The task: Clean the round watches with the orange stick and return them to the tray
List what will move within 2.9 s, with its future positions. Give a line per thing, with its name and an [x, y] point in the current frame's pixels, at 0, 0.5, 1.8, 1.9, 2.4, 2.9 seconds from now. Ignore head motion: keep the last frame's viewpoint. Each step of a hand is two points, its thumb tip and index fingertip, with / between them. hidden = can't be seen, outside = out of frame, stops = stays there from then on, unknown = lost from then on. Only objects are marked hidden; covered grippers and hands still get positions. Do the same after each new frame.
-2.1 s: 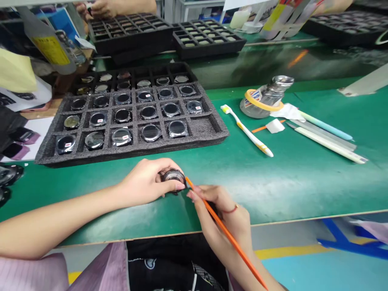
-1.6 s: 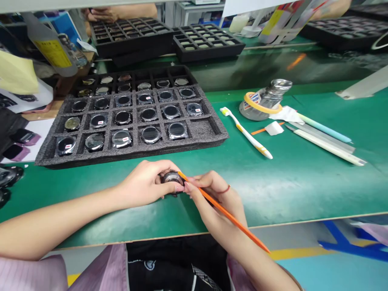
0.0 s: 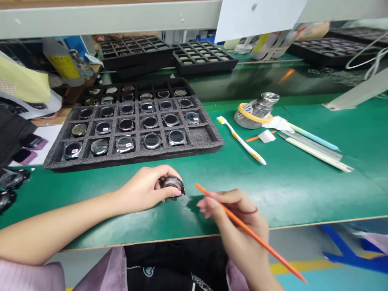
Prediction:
long orange stick: [247, 230] [234, 222] [219, 242] [225, 241] [250, 237] [229, 225]
right hand: [205, 197]/[206, 201] [193, 194]/[195, 199] [194, 203]/[196, 214] [194, 203]/[195, 213] [207, 203]/[211, 208] [193, 199]/[193, 202]

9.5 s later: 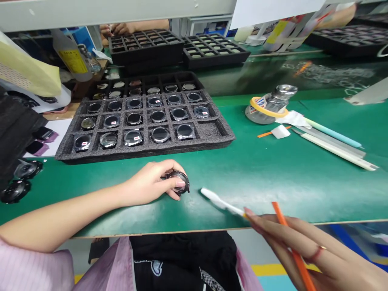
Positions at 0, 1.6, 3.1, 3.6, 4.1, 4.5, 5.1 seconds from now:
round black watch: [178, 181] [177, 184] [181, 185] [181, 185] [184, 187] [182, 185] [180, 187]
long orange stick: [294, 251] [294, 175] [244, 181] [285, 226] [293, 164] [296, 143] [298, 126]
white and yellow toothbrush: [239, 212] [259, 154] [264, 145] stops
small folded white cloth: [280, 132] [280, 132] [280, 132] [280, 132] [280, 132] [280, 132] [289, 95]
left hand: [186, 183]/[182, 181] [191, 192]/[186, 188] [196, 193]/[193, 191] [195, 192]/[195, 183] [192, 211]/[197, 175] [187, 207]/[194, 174] [179, 199]/[187, 170]
right hand: [253, 225]/[237, 213] [272, 152]/[263, 148] [197, 172]/[205, 186] [234, 195]/[207, 209] unknown

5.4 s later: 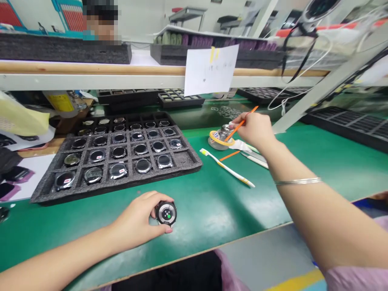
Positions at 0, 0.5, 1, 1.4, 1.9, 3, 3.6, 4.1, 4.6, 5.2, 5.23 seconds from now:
long orange stick: [241, 124] [195, 213] [179, 208] [187, 207] [182, 210] [181, 207] [181, 205] [194, 197] [226, 199] [177, 230] [180, 232]
small folded white cloth: [233, 124] [179, 204] [166, 203] [173, 199] [168, 203] [167, 203] [168, 203] [177, 188] [201, 188] [162, 220] [164, 222]
left hand: [168, 230]/[172, 205] [173, 232]/[174, 205] [174, 229]/[170, 212] [174, 231]/[170, 212] [174, 231]/[170, 213] [174, 232]/[170, 213] [174, 232]/[169, 213] [173, 231]/[172, 209] [173, 240]/[174, 208] [173, 227]/[177, 207] [173, 227]/[177, 207]
right hand: [229, 125]/[233, 125] [178, 204]/[175, 205] [172, 202]/[167, 207] [174, 200]/[169, 199] [172, 201]/[167, 208] [174, 200]/[170, 208] [172, 200]/[168, 205] [177, 190]/[176, 190] [200, 192]/[203, 185] [170, 219]/[163, 221] [170, 219]/[163, 221]

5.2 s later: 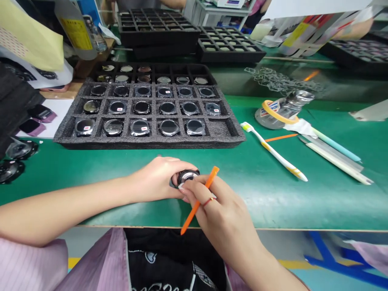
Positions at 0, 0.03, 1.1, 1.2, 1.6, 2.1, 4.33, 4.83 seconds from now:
round black watch: [187, 177] [188, 179] [189, 182] [189, 180] [188, 180] [190, 179] [221, 126] [252, 158]
long orange stick: [199, 200] [203, 203] [249, 229] [272, 229] [291, 210] [284, 223] hidden [315, 203]
small folded white cloth: [182, 187] [185, 189] [256, 164] stops
left hand: [190, 195]/[199, 177] [191, 196]/[198, 178] [191, 205]/[192, 176] [191, 204]/[192, 176] [192, 205]/[190, 174] [195, 202]/[193, 172] [230, 131]/[228, 120] [274, 172]/[259, 141]
right hand: [192, 188]/[183, 188] [192, 188]/[183, 188] [226, 201]/[214, 195] [251, 200]/[233, 194] [260, 181]/[248, 175] [245, 182]/[222, 181] unknown

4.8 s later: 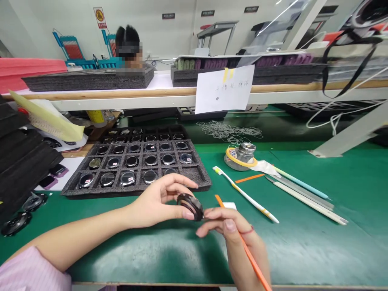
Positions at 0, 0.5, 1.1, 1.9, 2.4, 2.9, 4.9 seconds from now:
round black watch: [190, 206] [190, 225] [187, 219] [175, 209] [171, 207] [168, 210] [191, 174]
long orange stick: [244, 245] [229, 252] [223, 254] [262, 208] [273, 216] [286, 227] [227, 246]
white and yellow toothbrush: [245, 195] [245, 195] [245, 195] [242, 185] [249, 185] [259, 185] [259, 194]
left hand: [198, 217]/[198, 193] [196, 244]/[210, 217] [197, 224]/[212, 207] [189, 242]/[189, 201] [181, 243]/[185, 202] [181, 242]/[184, 203] [173, 182]/[174, 170]
right hand: [223, 217]/[204, 216] [183, 252]/[212, 235] [177, 240]/[209, 237] [242, 193]/[240, 188] unknown

